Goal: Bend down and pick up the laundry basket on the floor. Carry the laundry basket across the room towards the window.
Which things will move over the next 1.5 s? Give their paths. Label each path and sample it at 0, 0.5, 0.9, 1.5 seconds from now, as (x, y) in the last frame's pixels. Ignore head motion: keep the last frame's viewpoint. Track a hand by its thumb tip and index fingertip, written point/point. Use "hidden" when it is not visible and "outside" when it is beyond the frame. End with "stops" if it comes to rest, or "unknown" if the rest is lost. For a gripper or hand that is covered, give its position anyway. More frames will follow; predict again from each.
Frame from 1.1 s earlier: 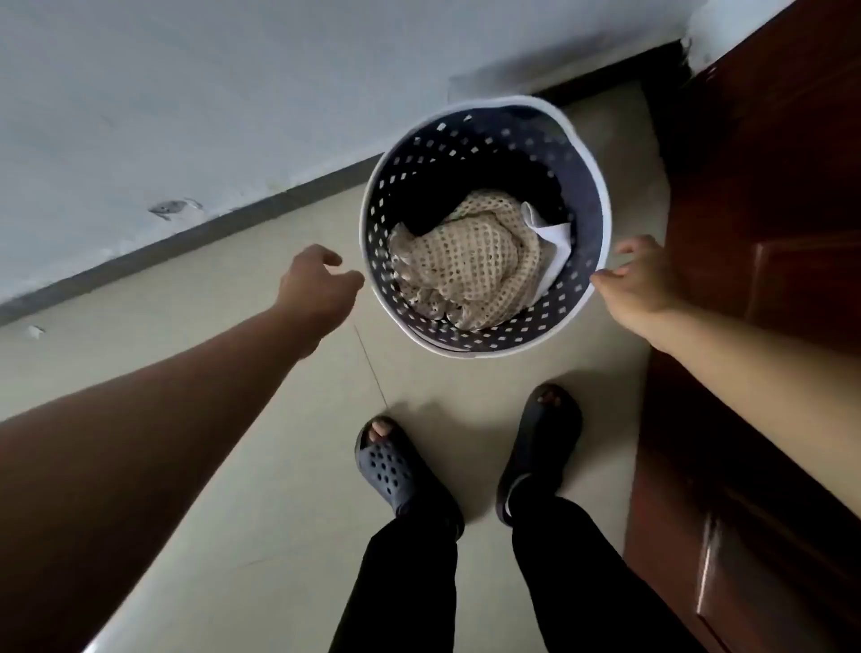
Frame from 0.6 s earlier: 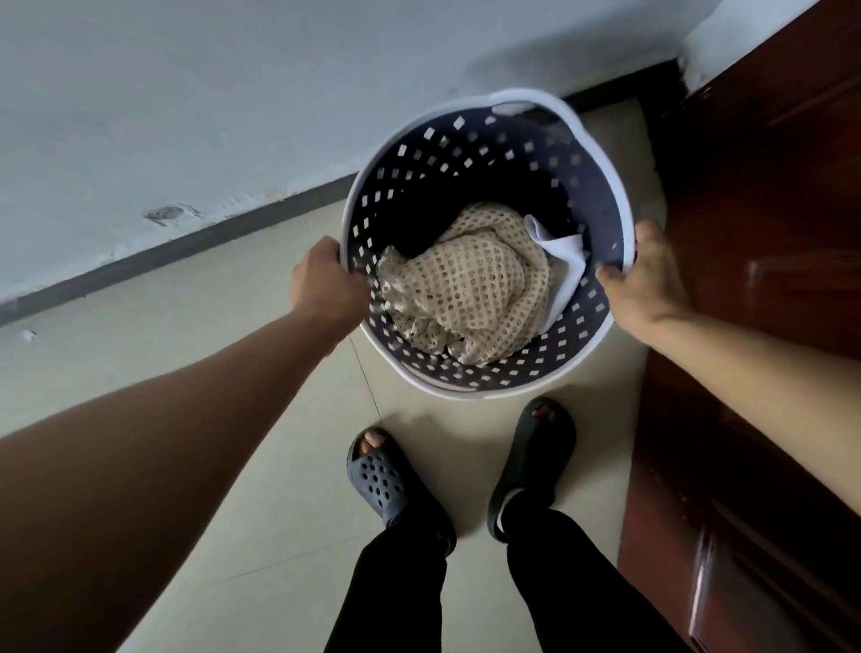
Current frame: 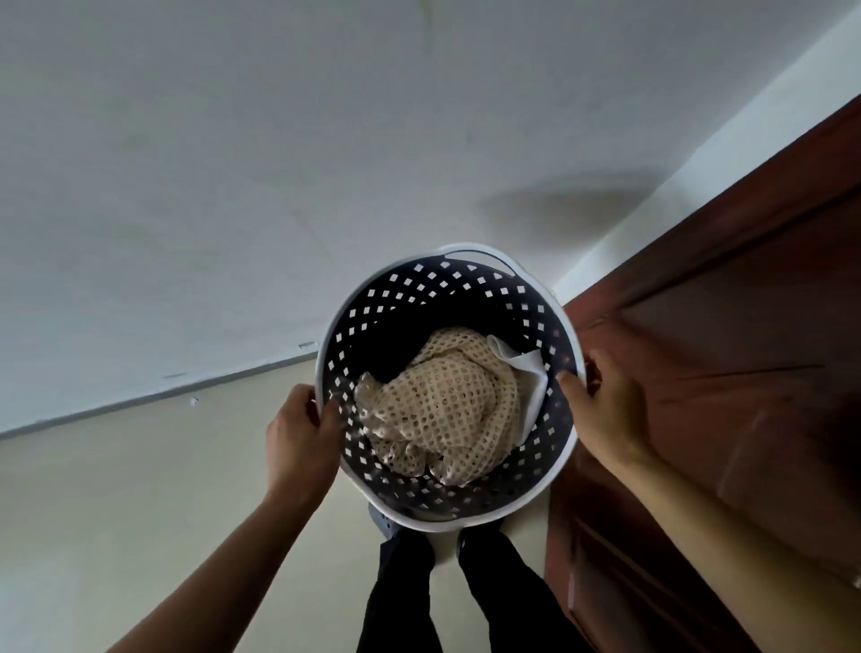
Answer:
round perforated laundry basket with clothes: (451, 388) (392, 557) outside outside
left hand: (334, 395)/(334, 405) outside/(68, 637) outside unknown
right hand: (564, 374)/(566, 371) (671, 427)/(655, 400) (287, 457)/(244, 447) outside

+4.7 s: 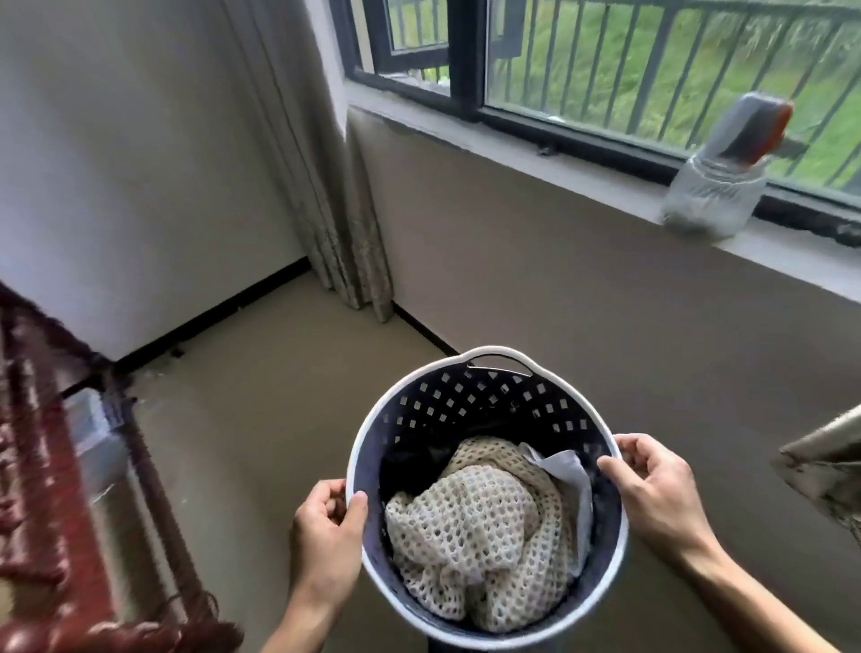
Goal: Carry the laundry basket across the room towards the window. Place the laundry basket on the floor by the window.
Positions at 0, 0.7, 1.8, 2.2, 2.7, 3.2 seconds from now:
round perforated laundry basket with clothes: (487, 498) (356, 262) (205, 176) (201, 179) (222, 221) (261, 275)
left hand: (361, 492)/(367, 493) (279, 271)/(281, 283) (146, 185)/(148, 193) (156, 188)/(156, 193) (188, 233)/(184, 232) (231, 283)/(229, 285)
right hand: (600, 463)/(595, 455) (416, 238)/(412, 234) (247, 162)/(248, 161) (237, 167)/(237, 166) (253, 211)/(258, 211) (286, 272)/(291, 269)

